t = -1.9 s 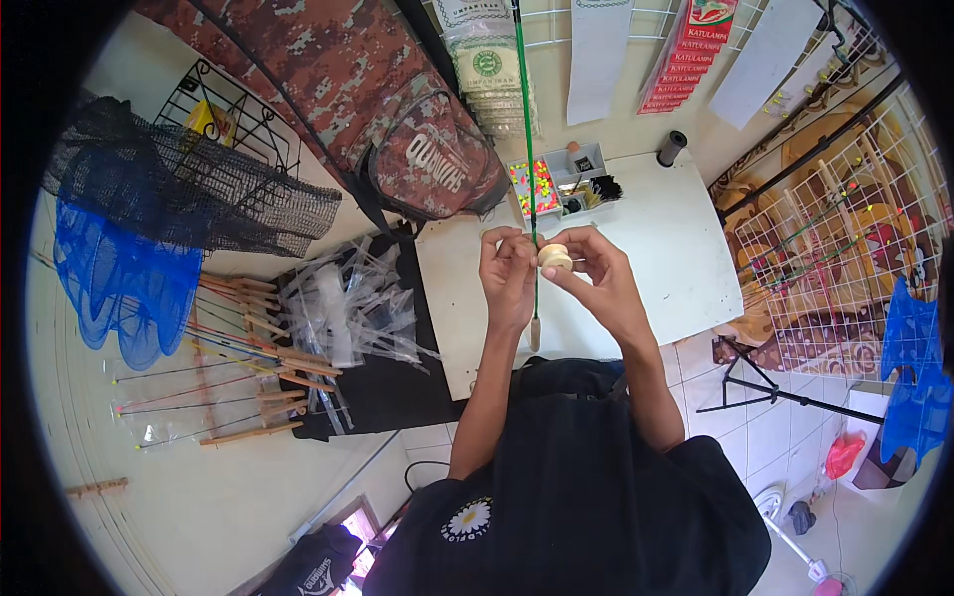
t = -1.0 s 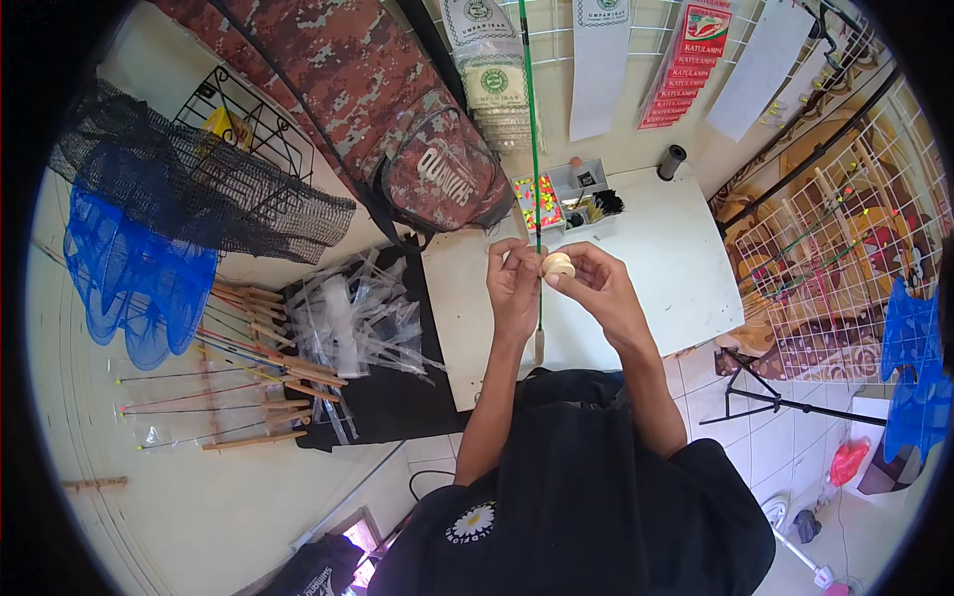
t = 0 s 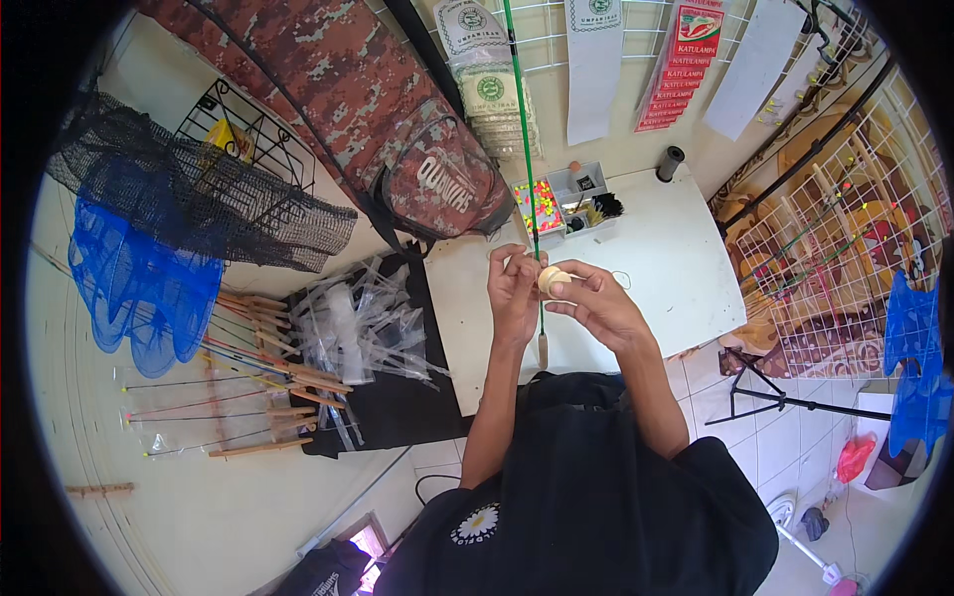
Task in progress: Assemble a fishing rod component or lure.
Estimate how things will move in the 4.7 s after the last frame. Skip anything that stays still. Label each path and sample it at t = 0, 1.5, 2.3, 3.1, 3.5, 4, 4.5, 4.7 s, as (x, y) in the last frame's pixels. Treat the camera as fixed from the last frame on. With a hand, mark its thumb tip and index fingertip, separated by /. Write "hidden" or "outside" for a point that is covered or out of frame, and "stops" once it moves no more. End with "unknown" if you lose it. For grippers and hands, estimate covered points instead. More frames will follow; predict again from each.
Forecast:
green fishing rod with wooden handle: (531, 185) (534, 182) (526, 186) (503, 192) (490, 196) (474, 188) (490, 178) (500, 159)
small wooden line spool: (553, 282) (554, 262) (579, 275) (688, 282) (780, 279) (835, 310) (746, 259) (671, 277)
left hand: (530, 266)/(520, 245) (535, 271)/(519, 243) (528, 273)/(513, 244) (510, 264)/(497, 242) (502, 263)/(489, 245) (488, 255)/(470, 241) (507, 238)/(492, 227) (512, 218)/(508, 209)
right hand: (556, 281)/(546, 271) (561, 276)/(559, 243) (566, 294)/(566, 268) (692, 282)/(684, 269) (788, 278)/(777, 264) (839, 304)/(838, 300) (737, 258)/(743, 253) (664, 279)/(669, 269)

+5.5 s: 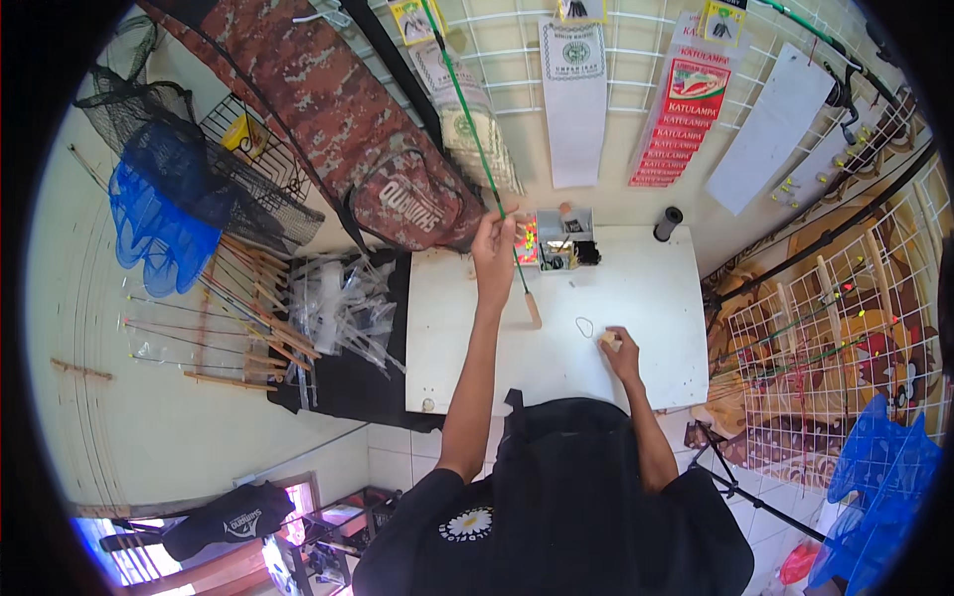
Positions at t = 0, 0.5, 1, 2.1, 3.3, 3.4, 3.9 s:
green fishing rod with wooden handle: (487, 170) (487, 192) stops
small wooden line spool: (610, 340) (613, 317) (586, 337) (448, 387) (466, 394) (469, 394) (425, 379)
left hand: (511, 220)/(516, 210) (502, 235)/(488, 213) (534, 319)/(519, 291) (442, 392)/(446, 377) (473, 404)/(464, 378) (474, 405)/(465, 378) (436, 395)/(426, 374)
right hand: (599, 342)/(609, 328) (609, 322)/(609, 307) (584, 354)/(588, 325) (491, 407)/(487, 399) (476, 339)/(473, 336) (479, 331)/(476, 329) (489, 326)/(485, 327)

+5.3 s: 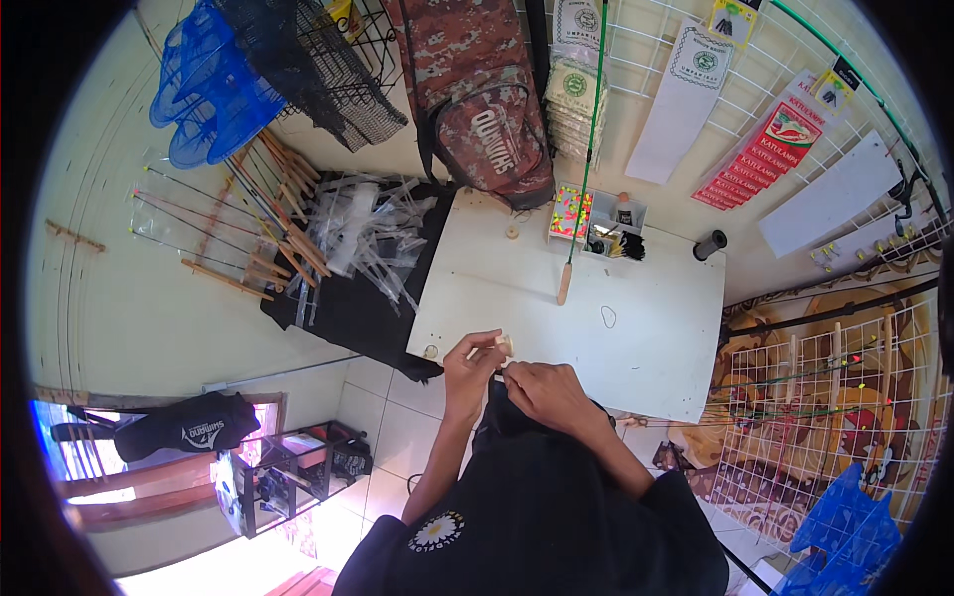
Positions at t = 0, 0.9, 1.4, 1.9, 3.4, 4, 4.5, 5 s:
green fishing rod with wooden handle: (589, 155) (589, 155) (589, 155) (589, 155) (585, 140) (595, 147) (597, 162) (605, 167)
small wooden line spool: (502, 347) (502, 349) (508, 345) (509, 338) (532, 274) (551, 272) (560, 279) (557, 280)
left hand: (502, 351)/(501, 335) (495, 342)/(504, 337) (505, 343)/(507, 336) (504, 332)/(505, 326) (521, 270)/(530, 266) (545, 263)/(542, 261) (557, 267)/(558, 264) (554, 279)/(548, 272)
right hand: (512, 381)/(518, 375) (520, 380)/(523, 375) (523, 374)/(527, 369) (528, 367)/(531, 362) (568, 284)/(569, 281) (571, 284)/(568, 278) (581, 280)/(590, 250) (574, 279)/(568, 260)

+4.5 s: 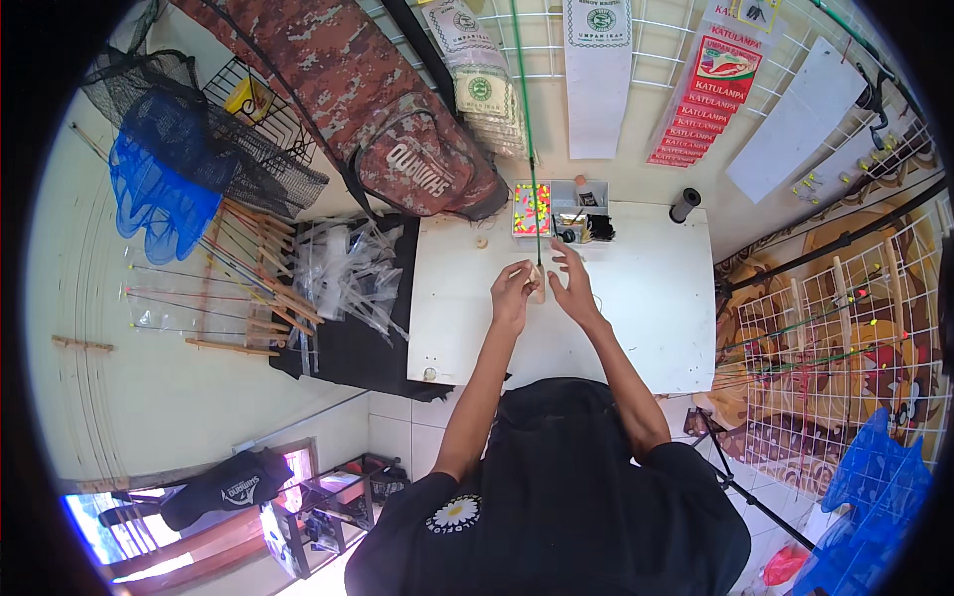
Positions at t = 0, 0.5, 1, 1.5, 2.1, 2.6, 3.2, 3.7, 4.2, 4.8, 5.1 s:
green fishing rod with wooden handle: (532, 155) (540, 158) (530, 160) (523, 158) (522, 155) (540, 156) (544, 159) (543, 157) (547, 154) (543, 150) (550, 147)
thin black rubber band: (598, 302) (598, 302) (598, 302) (598, 302) (598, 302) (598, 302) (576, 296) (584, 284) hidden hidden hidden
left hand: (527, 267)/(528, 263) (526, 279)/(521, 272) (535, 292)/(528, 278) (535, 292)/(529, 277) (539, 293)/(533, 281) (541, 293)/(536, 281) (536, 292)/(535, 278) (535, 291)/(534, 277) (536, 291)/(535, 278) (534, 291)/(533, 273) (534, 292)/(534, 270)
right hand: (552, 274)/(553, 243) (546, 275)/(534, 257) (543, 273)/(534, 262) (540, 273)/(531, 262) (586, 294)/(589, 283) (597, 318)/(600, 315) (587, 292)/(589, 288) (585, 282)/(587, 278) (538, 299)/(546, 267) (533, 296)/(541, 266) (533, 296)/(539, 270)

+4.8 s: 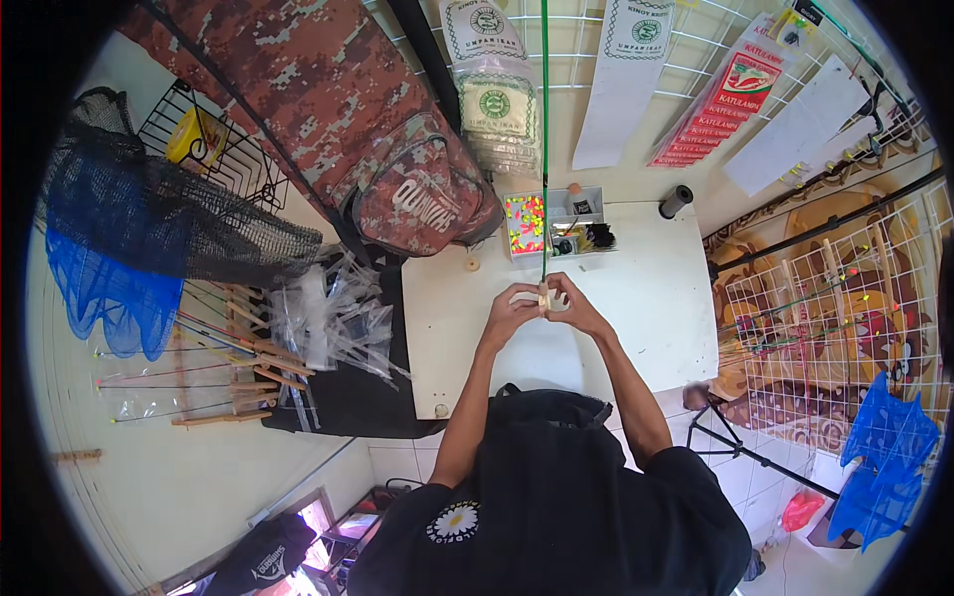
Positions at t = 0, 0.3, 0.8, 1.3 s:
green fishing rod with wooden handle: (546, 164) (553, 160) (554, 169) (571, 169)
left hand: (541, 310)/(537, 290) (542, 311)/(537, 288) (529, 292)/(527, 274) (528, 304)/(530, 305)

